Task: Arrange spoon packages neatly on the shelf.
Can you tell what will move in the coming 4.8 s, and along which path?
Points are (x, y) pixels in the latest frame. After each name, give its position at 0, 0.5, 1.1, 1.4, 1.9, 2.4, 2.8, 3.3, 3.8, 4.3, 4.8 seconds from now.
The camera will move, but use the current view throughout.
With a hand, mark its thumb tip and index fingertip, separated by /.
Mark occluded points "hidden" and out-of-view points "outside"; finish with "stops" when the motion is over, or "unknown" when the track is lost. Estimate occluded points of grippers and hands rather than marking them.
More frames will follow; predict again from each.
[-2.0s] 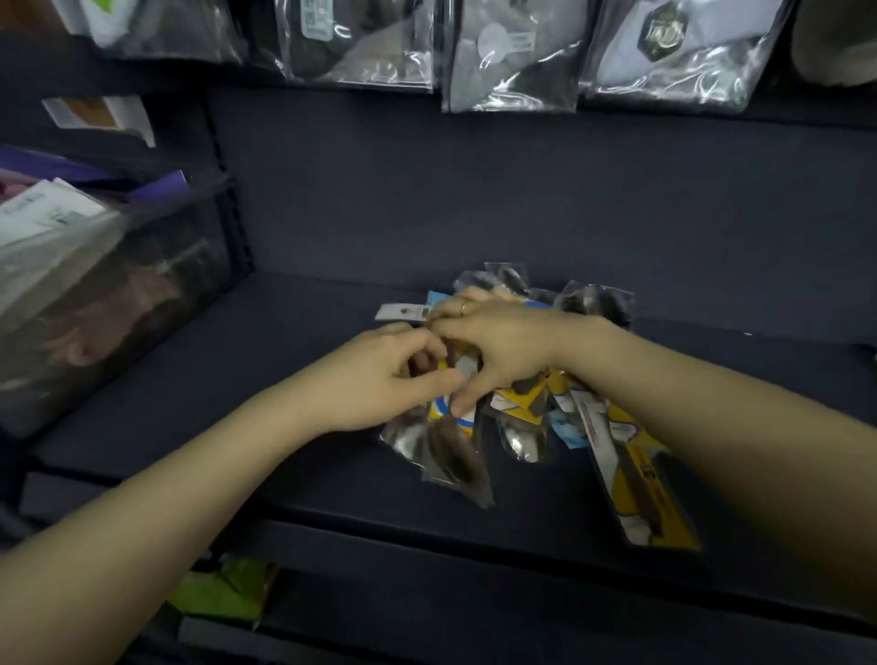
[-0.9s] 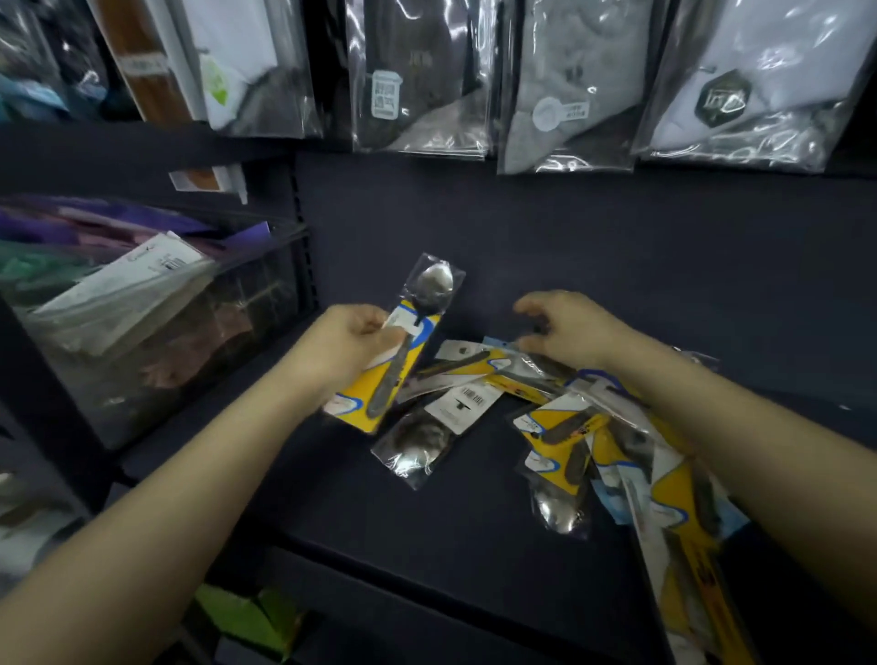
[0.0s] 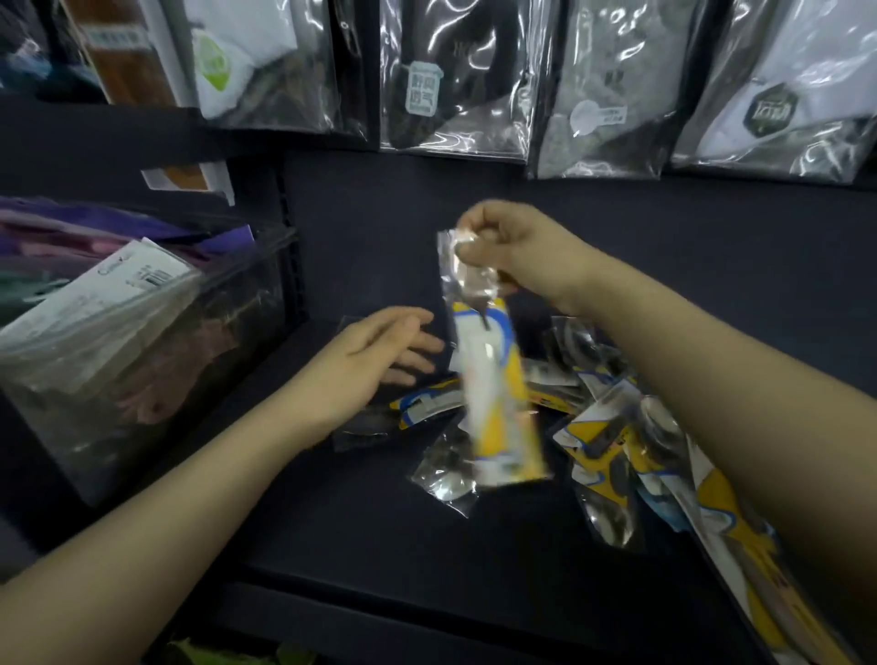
small spoon in yellow card package: hidden hidden (337, 360) (327, 352) (323, 350) (298, 348) (291, 355) (279, 364) stops
small spoon in yellow card package: (491, 363) (340, 395) (392, 387) (360, 391) (358, 371) (334, 363) (319, 380) (320, 366) stops
small spoon in yellow card package: (428, 403) (428, 403) (428, 403) (428, 403) (428, 403) (478, 411) (381, 320) (357, 373) stops
large spoon in yellow card package: (466, 446) (466, 446) (466, 446) (466, 446) (466, 446) (466, 446) (466, 446) (466, 446) (466, 446) (553, 453) (534, 448)
left hand: (417, 317)/(445, 320) (343, 384)/(338, 385) (333, 400)/(350, 369) (317, 383)/(333, 372) (342, 384)/(343, 355) (313, 378)/(317, 354) (304, 359)/(310, 343) (341, 438)/(348, 386) (380, 416)/(377, 359) (471, 436)/(491, 408) (503, 503)/(474, 448)
right hand: (457, 254)/(464, 247) (370, 378)/(380, 338) (399, 347)/(417, 326) (386, 346)/(388, 339) (429, 432)/(401, 421) (427, 446)/(422, 423) (372, 242)/(373, 247) (402, 337)/(403, 327) (508, 455)/(463, 439) (528, 469)/(519, 451) (510, 443)/(476, 425)

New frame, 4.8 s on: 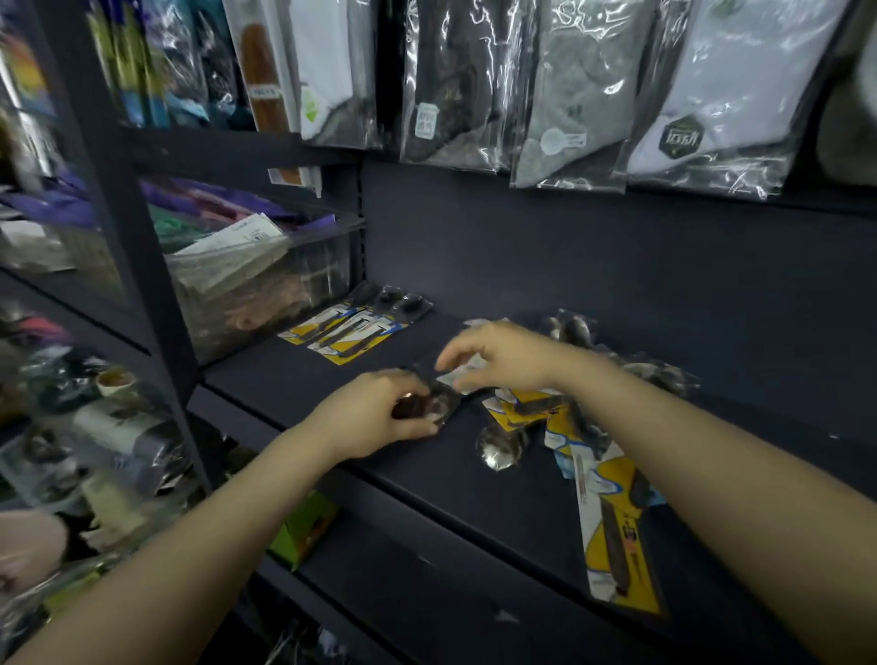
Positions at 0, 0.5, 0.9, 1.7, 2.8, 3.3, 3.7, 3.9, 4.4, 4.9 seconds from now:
large spoon in yellow card package: (459, 381) (387, 320) (284, 255) (269, 336) (278, 334) stops
spoon in clear bag with blue header: hidden (425, 370) (425, 370) (425, 370) hidden (283, 313) (287, 335) (278, 313) (601, 420) (727, 493)
left hand: (437, 423)/(433, 386) (374, 325)/(392, 316) (288, 328)/(287, 302) (273, 362)/(294, 340) (341, 346)/(354, 313) (282, 350)/(292, 297) (285, 361)/(301, 337) (281, 341)/(299, 318) (513, 384)/(540, 358) (546, 382)/(528, 360)
right hand: (453, 382)/(435, 367) (419, 313)/(404, 305) (344, 211)/(348, 163) (332, 320)/(342, 305) (382, 331)/(369, 334) (333, 293)/(338, 291) (362, 332)/(365, 331) (353, 295)/(355, 303) (637, 298)/(623, 304) (692, 392)/(713, 372)

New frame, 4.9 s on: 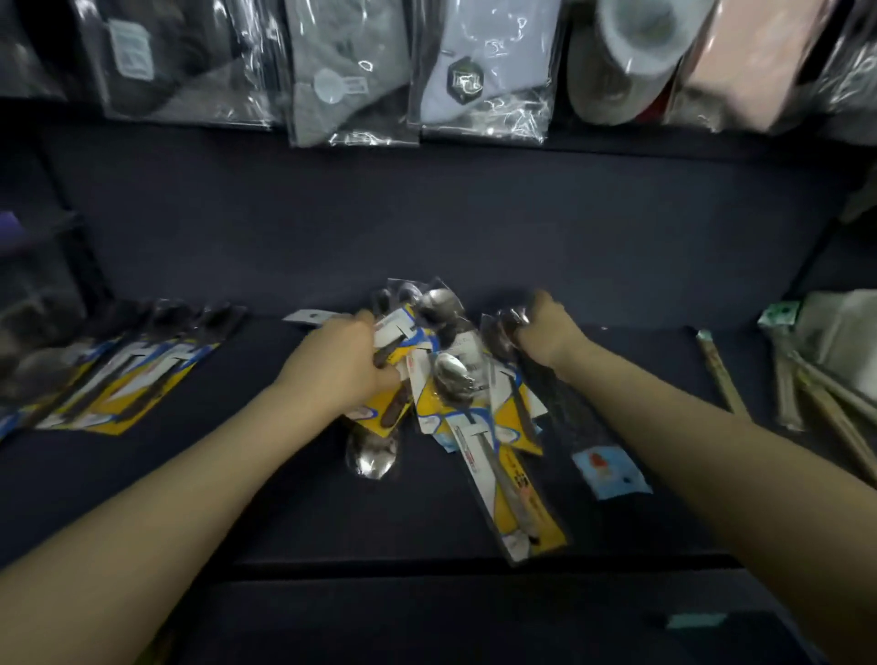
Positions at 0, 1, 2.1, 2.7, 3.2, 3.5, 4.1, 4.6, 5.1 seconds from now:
large spoon in yellow card package: (493, 459) (546, 398) (465, 447) (413, 505) (319, 577) (326, 531) stops
medium spoon in yellow card package: hidden (468, 411) (413, 397) (354, 405) (360, 415) (372, 415) (368, 411) (330, 387) (300, 404)
spoon in yellow and white card package: hidden hidden hidden hidden hidden hidden hidden (416, 348) (431, 360)
left hand: (399, 363)/(373, 345) (438, 397)/(399, 346) (386, 367)/(379, 354) (378, 310)/(384, 328) (366, 341)/(327, 312) (373, 345)/(329, 328) (397, 482)/(411, 393) (364, 430)/(367, 366) (440, 393)/(464, 324)
right hand: (518, 327)/(526, 305) (483, 363)/(505, 354) (395, 362)/(399, 356) (357, 360)/(347, 306) (379, 395)/(356, 342) (353, 393)/(348, 349) (399, 405)/(422, 408) (525, 362)/(535, 334) (470, 377)/(479, 332)

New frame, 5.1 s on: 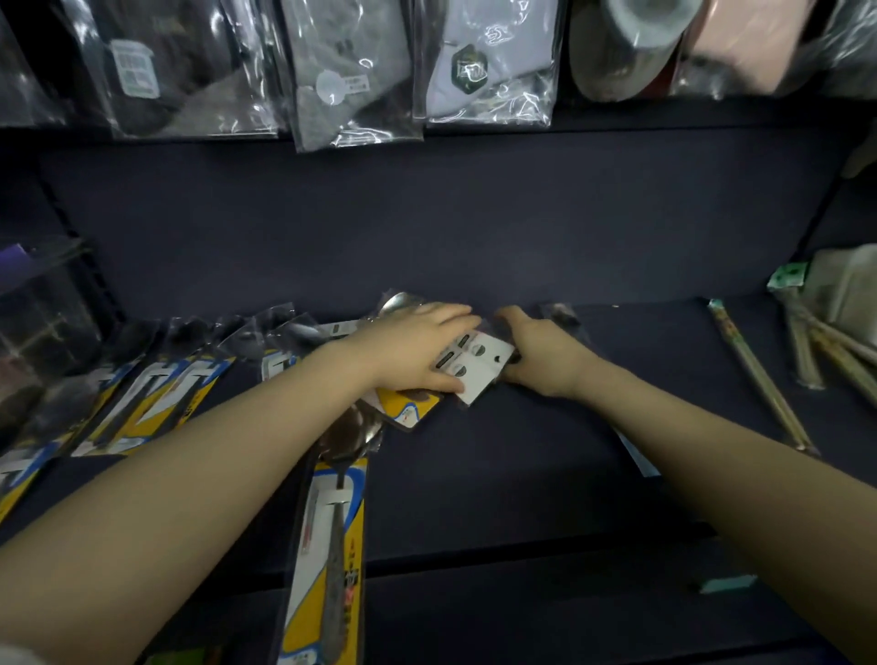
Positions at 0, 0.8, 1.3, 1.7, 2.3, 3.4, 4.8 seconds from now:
medium spoon in yellow card package: (328, 410) (279, 443) stops
spoon in clear bag with blue header: hidden (494, 317) (615, 339) (627, 392) (646, 391) stops
spoon in clear bag with blue header: hidden hidden hidden (518, 379) (539, 376) (548, 395) (548, 395)
spoon in yellow and white card package: (452, 354) (420, 340) (437, 366) (417, 379) (414, 357) (414, 357) (395, 317)
left hand: (464, 386)/(480, 315) (408, 365)/(436, 347) (420, 385)/(459, 368) (450, 419)/(466, 369) (514, 407)/(529, 379) (356, 348)/(335, 323) (411, 307)/(420, 304)
right hand: (491, 367)/(494, 321) (517, 322)/(529, 320) (650, 359)/(664, 362) (573, 304)/(594, 327) (569, 315)/(551, 311) (460, 335)/(467, 301) (447, 339)/(431, 335)

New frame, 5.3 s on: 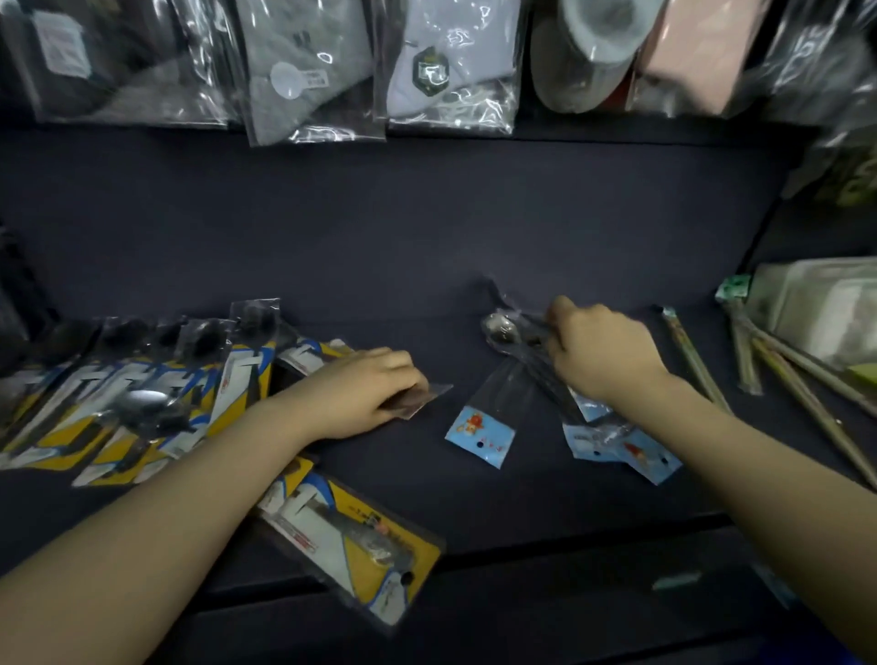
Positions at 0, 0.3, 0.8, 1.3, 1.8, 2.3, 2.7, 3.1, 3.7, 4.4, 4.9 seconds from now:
large spoon in yellow card package: (332, 532) (332, 532) (348, 548) (359, 518) (261, 600) (290, 541) (310, 488) stops
medium spoon in yellow card package: hidden hidden hidden hidden (241, 405) (279, 354) (163, 345) outside outside outside outside
medium spoon in yellow card package: (226, 452) (226, 452) (226, 452) (250, 457) (234, 447) (219, 438) stops
spoon in yellow and white card package: (363, 377) (363, 389) (348, 390) (348, 390) (372, 345) stops
left hand: (413, 398)/(431, 380) (429, 443)/(435, 384) (360, 514)/(384, 429) (295, 479)/(275, 414) (308, 527)/(308, 517) (335, 487)/(324, 465) (203, 420)/(155, 316) outside (13, 486)/(1, 467) (65, 468)/(77, 402) (106, 449)/(136, 402)
right hand: (551, 327)/(560, 319) (517, 382)/(532, 350) (491, 396)/(460, 375) (298, 421)/(245, 390) (295, 365)/(324, 375) (284, 324)/(294, 325) (199, 305)/(184, 289) (34, 397)/(73, 413) (49, 396)/(95, 373) (40, 487)/(72, 440) (153, 363)/(150, 340)

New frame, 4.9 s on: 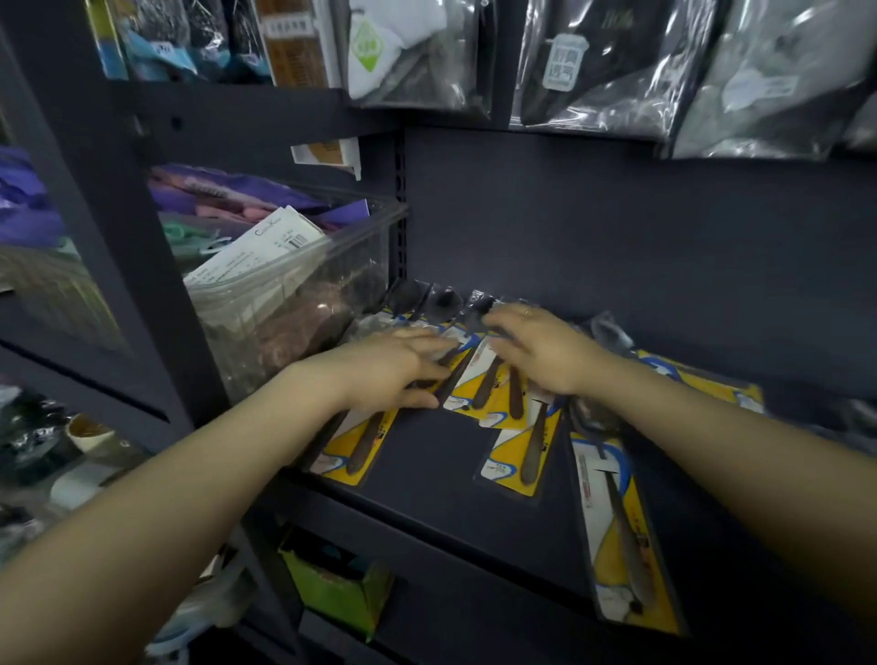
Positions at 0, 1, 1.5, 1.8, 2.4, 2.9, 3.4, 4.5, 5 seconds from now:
large spoon in yellow card package: (617, 514) (617, 514) (617, 514) (617, 514) (617, 514) (617, 514) (617, 514) (613, 472) (531, 463)
medium spoon in yellow card package: (530, 425) (530, 425) (530, 425) (530, 425) (530, 425) (530, 425) (509, 416) (407, 434) (407, 434)
left hand: (439, 397)/(457, 364) (491, 417)/(512, 376) (491, 417)/(512, 371) (494, 417)/(509, 362) (490, 420)/(513, 384) (507, 423)/(535, 381) (497, 406)/(502, 352) (541, 594)/(550, 496) (522, 491)/(535, 467)
right hand: (484, 338)/(478, 315) (587, 352)/(576, 362) (551, 387)/(527, 355) (556, 330)/(551, 339) (566, 323)/(571, 318) (599, 342)/(597, 337) (522, 291)/(523, 287) (703, 429)/(719, 409) (570, 333)/(573, 331)

